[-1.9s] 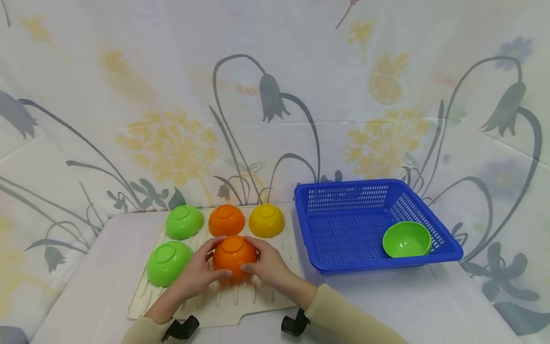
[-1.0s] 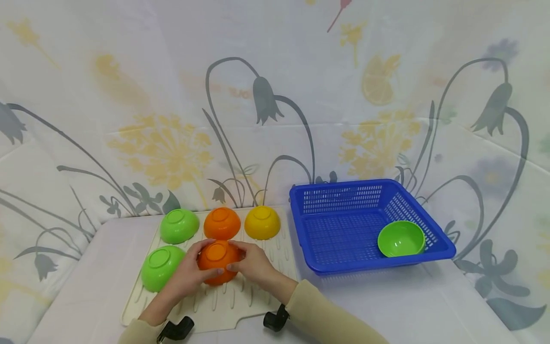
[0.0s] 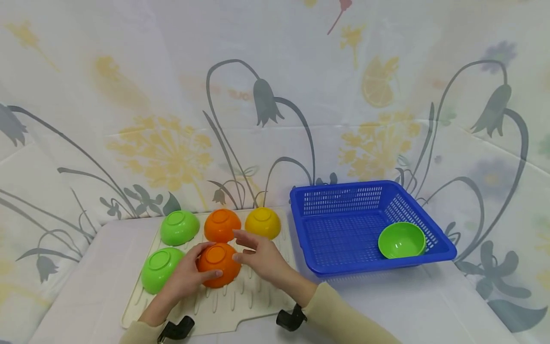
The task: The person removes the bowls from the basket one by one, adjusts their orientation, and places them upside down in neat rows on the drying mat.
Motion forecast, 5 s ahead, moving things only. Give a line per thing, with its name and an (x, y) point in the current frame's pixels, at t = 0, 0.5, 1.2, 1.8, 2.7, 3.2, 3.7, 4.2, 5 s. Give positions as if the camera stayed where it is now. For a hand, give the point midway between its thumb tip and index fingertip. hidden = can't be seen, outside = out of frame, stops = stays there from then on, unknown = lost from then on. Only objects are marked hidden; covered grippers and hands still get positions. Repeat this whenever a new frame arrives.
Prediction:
green plastic bowl: (401, 242) (401, 242) (401, 242) (401, 242) (401, 242) (397, 238) (380, 225) (364, 219) (328, 239)
right hand: (235, 242) (256, 225) (322, 191) (376, 184) (397, 224) (398, 222) (388, 211) (375, 206) (343, 224)

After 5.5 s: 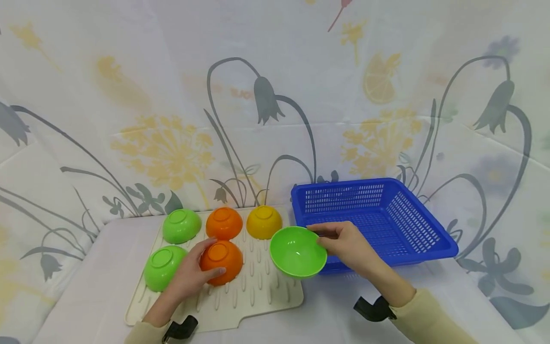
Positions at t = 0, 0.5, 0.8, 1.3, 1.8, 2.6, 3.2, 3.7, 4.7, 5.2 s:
green plastic bowl: (298, 252) (282, 258) (278, 258) (273, 259) (274, 256) (269, 253) (271, 256) (271, 261) (267, 262) (265, 265)
left hand: (224, 252) (246, 253) (261, 258) (262, 258) (260, 257) (256, 255) (261, 265) stops
right hand: (314, 234) (299, 239) (296, 240) (291, 240) (291, 239) (289, 241) (284, 242) (284, 247) (278, 255) (272, 260)

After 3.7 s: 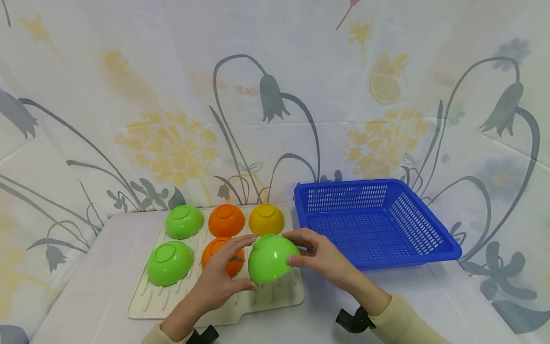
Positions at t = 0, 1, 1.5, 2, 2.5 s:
right hand: (286, 246) (280, 253) (274, 258) (277, 255) (277, 250)

